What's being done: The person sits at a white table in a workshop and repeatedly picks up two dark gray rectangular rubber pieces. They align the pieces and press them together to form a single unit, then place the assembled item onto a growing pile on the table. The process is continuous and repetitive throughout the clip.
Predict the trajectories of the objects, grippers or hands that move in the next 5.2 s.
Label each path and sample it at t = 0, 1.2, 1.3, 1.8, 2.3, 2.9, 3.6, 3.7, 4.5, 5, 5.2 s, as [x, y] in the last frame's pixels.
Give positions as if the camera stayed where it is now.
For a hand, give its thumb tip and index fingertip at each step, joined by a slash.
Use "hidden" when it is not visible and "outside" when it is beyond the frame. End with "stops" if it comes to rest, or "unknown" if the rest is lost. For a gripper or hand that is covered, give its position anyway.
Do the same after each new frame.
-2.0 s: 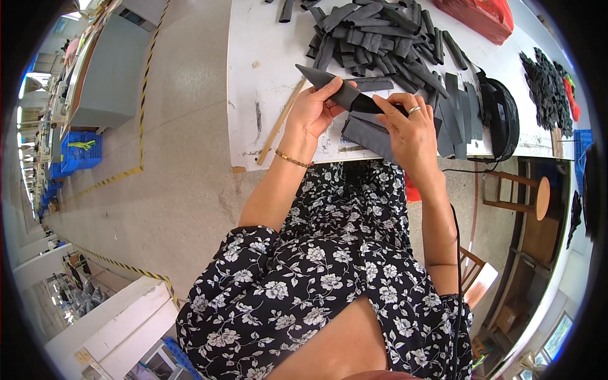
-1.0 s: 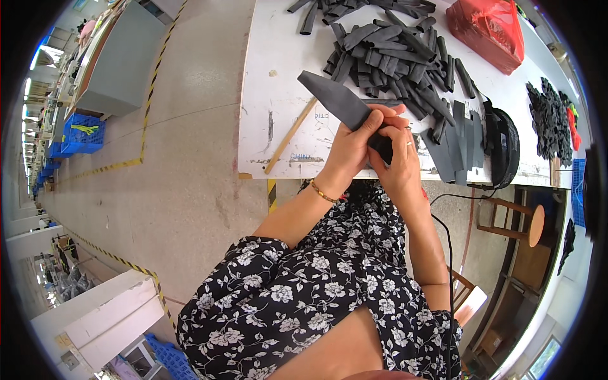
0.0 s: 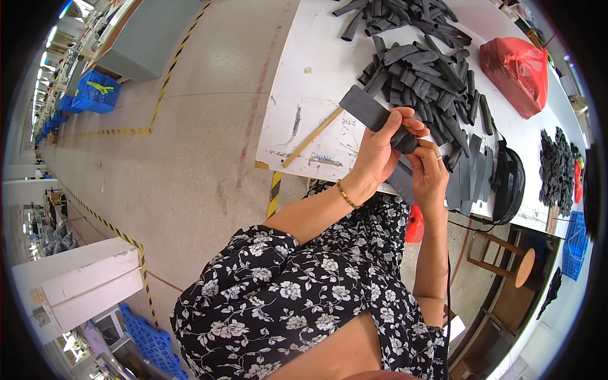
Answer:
dark gray fabric sleeve: [377, 118] [374, 116] [351, 100] [390, 109] [396, 109] [384, 117] [377, 132] [378, 137] [382, 132] [402, 153] [402, 153]
left hand: [394, 111]/[409, 112] [388, 102]/[411, 100] [374, 90]/[397, 86] [379, 106]/[400, 108] [394, 124]/[396, 128] [387, 123]/[387, 128] [369, 107]/[375, 106] [369, 111]/[374, 110] [367, 112]/[371, 108] [391, 118]/[391, 114] [394, 112]/[393, 109]
right hand: [411, 154]/[415, 152] [432, 143]/[425, 140] [448, 149]/[440, 147] [413, 148]/[420, 140] [433, 151]/[420, 138] [421, 161]/[412, 149] [412, 157]/[405, 162] [414, 160]/[405, 165] [432, 154]/[422, 152] [437, 189]/[439, 189] [445, 182]/[452, 180]

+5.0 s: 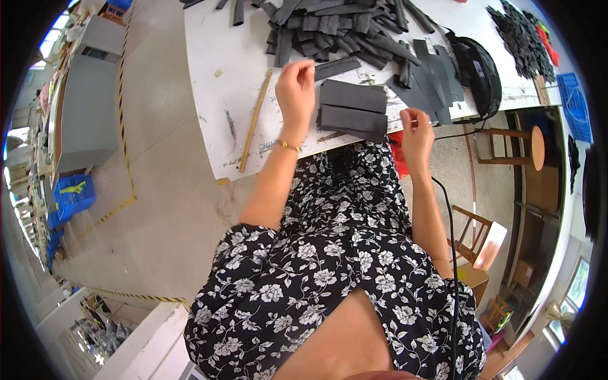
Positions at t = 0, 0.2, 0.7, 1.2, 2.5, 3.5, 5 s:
dark gray fabric sleeve: [335, 68] [335, 66] [290, 65] [278, 69] [269, 78] [240, 87] [252, 90]
flat dark gray insert strip: [409, 97] [406, 95] [419, 72] [355, 91] [346, 89] [324, 89] hidden
left hand: [313, 71]/[311, 67] [319, 62]/[317, 59] [285, 70]/[289, 69] [290, 67]/[291, 64] [302, 69]/[300, 65] [297, 65]/[315, 60] [273, 66]/[294, 54]
right hand: [403, 113]/[405, 112] [409, 102]/[415, 97] [414, 83]/[417, 80] [345, 108]/[372, 97] [340, 97]/[337, 76] [338, 104]/[337, 93] [327, 93]/[332, 89]

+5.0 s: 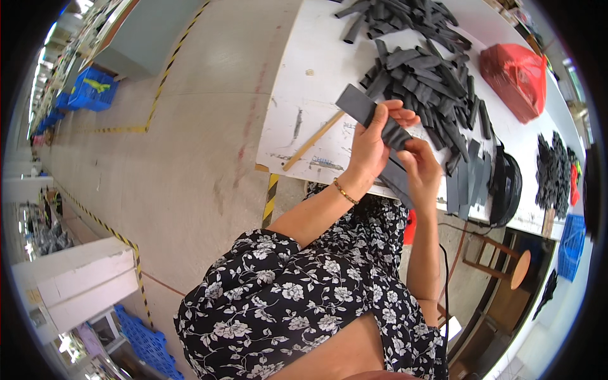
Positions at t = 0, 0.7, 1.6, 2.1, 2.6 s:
dark gray fabric sleeve: [373, 117] [381, 128] [404, 130] [388, 125] [400, 162]
left hand: [381, 104]/[399, 105] [358, 108]/[362, 103] [356, 94]/[363, 94] [385, 124]/[388, 124] [379, 140]/[379, 140]
right hand: [401, 149]/[406, 148] [415, 154]/[423, 150] [424, 159]/[427, 156] [425, 161]/[420, 144] [421, 179]/[420, 174]

